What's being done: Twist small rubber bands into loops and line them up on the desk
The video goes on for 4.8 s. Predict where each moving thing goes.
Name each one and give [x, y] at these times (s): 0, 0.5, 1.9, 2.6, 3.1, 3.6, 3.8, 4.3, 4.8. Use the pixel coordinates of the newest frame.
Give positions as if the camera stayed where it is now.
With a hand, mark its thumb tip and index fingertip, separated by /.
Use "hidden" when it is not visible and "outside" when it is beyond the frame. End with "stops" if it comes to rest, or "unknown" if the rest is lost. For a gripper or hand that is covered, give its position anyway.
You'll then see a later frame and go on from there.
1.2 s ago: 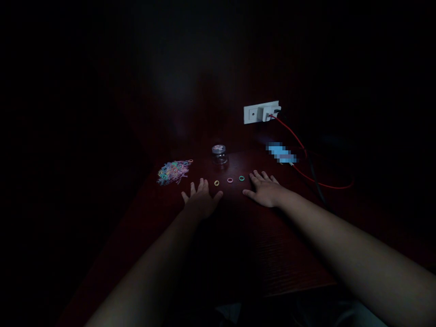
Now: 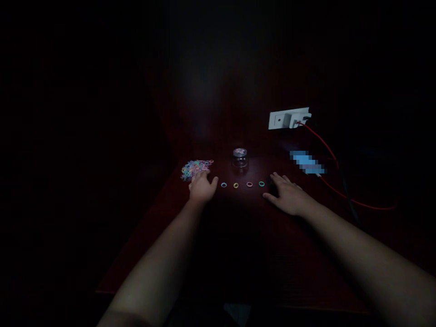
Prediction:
left hand: [217, 178]/[210, 172] [193, 174]/[186, 166] [183, 169]/[183, 164] [184, 166]/[186, 165] [183, 170]/[184, 163] [203, 172]/[200, 165] [198, 170]/[195, 167] [190, 167]/[191, 164] [208, 173]/[208, 165]
right hand: [263, 193]/[271, 174] [264, 195]/[270, 177] [267, 194]/[271, 178] [266, 195]/[271, 178] [266, 194]/[270, 178] [266, 194]/[271, 178] [266, 194]/[271, 178] [266, 195]/[270, 179] [283, 187]/[280, 176]

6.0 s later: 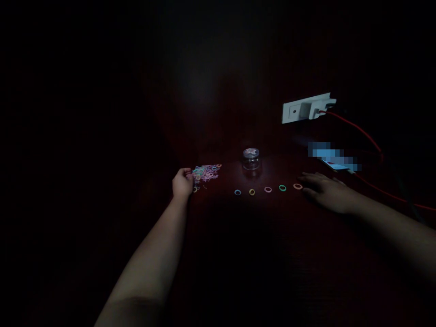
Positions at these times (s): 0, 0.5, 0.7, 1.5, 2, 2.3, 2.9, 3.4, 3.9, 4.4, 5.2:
small purple rubber band: hidden hidden hidden hidden [188, 181] [190, 182] [187, 185] [228, 187] [276, 197] [274, 201] [275, 205]
left hand: [191, 175]/[191, 170] [185, 171]/[186, 168] [183, 175]/[185, 170] [190, 186]/[190, 183] [190, 183]/[189, 178] [190, 186]/[191, 178] [188, 190]/[187, 182] [228, 189]/[224, 183] [272, 198]/[273, 194] [270, 205]/[273, 196] [272, 206]/[274, 203]
right hand: [303, 187]/[298, 178] [301, 187]/[296, 177] [301, 186]/[297, 177] [300, 187]/[296, 177] [300, 186]/[296, 177] [300, 186]/[296, 177] [299, 185]/[295, 178] [289, 188]/[286, 178] [276, 199]/[271, 206] [278, 200]/[275, 207] [278, 207]/[279, 212]

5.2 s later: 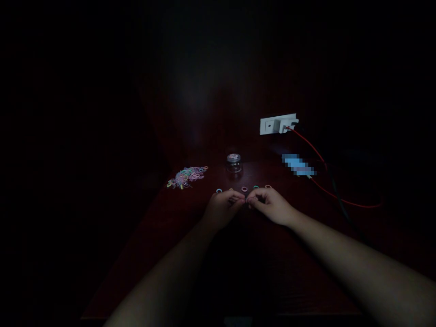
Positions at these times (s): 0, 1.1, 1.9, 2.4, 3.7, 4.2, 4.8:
small purple rubber band: [246, 200] [246, 203] [246, 211] stops
left hand: [244, 201]/[245, 199] [243, 202]/[245, 203] [243, 215]/[243, 216] [244, 214]/[243, 215] [244, 216]/[243, 217] [245, 216]/[243, 217] [244, 212]/[243, 213]
right hand: [247, 201]/[248, 206] [249, 204]/[248, 205] [251, 212]/[251, 214] [251, 212]/[252, 214] [251, 212]/[253, 216] [251, 213]/[254, 217] [252, 209]/[251, 212]

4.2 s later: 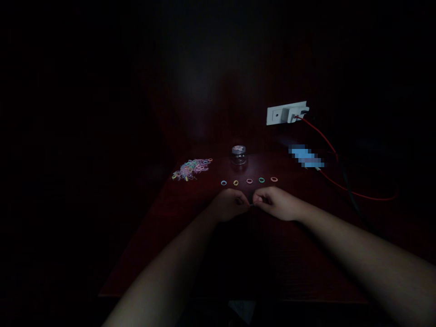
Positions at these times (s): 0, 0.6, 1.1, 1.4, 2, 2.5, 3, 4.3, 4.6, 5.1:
small purple rubber band: [251, 205] [251, 202] [251, 198] [251, 200] [252, 200] [240, 198] [229, 196] hidden hidden hidden
left hand: [249, 207]/[248, 209] [248, 204]/[248, 205] [249, 201]/[247, 202] [249, 201]/[248, 202] [249, 201]/[249, 201] [222, 198]/[224, 197] [224, 198]/[227, 195] [229, 199]/[233, 201] [231, 198]/[230, 201] [227, 194]/[228, 195]
right hand: [256, 204]/[258, 208] [256, 200]/[256, 204] [256, 200]/[253, 199] [256, 201]/[257, 204] stops

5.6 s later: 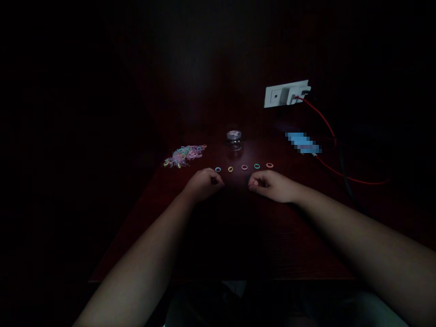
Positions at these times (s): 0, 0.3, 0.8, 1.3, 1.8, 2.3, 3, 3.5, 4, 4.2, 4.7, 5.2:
left hand: [222, 185]/[222, 186] [223, 185]/[221, 184] [223, 185]/[224, 184] [223, 187]/[225, 180] [224, 188]/[226, 181] [223, 185]/[226, 181] [216, 183]/[224, 178] [223, 186]/[228, 179] [219, 179]/[221, 174] [209, 171]/[210, 169] [218, 185]/[224, 177] [208, 175]/[210, 173]

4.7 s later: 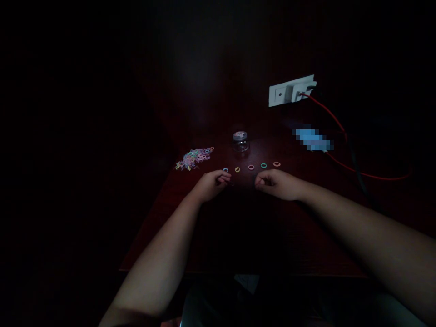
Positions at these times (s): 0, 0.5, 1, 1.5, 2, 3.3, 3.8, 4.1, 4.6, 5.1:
left hand: [226, 185]/[231, 177] [217, 176]/[218, 174] [210, 172]/[200, 167] [205, 170]/[199, 164] [204, 166]/[204, 165] [227, 183]/[228, 183] [228, 186]/[228, 185] [231, 180]/[231, 180] [232, 185]/[232, 184] [237, 183]/[237, 181]

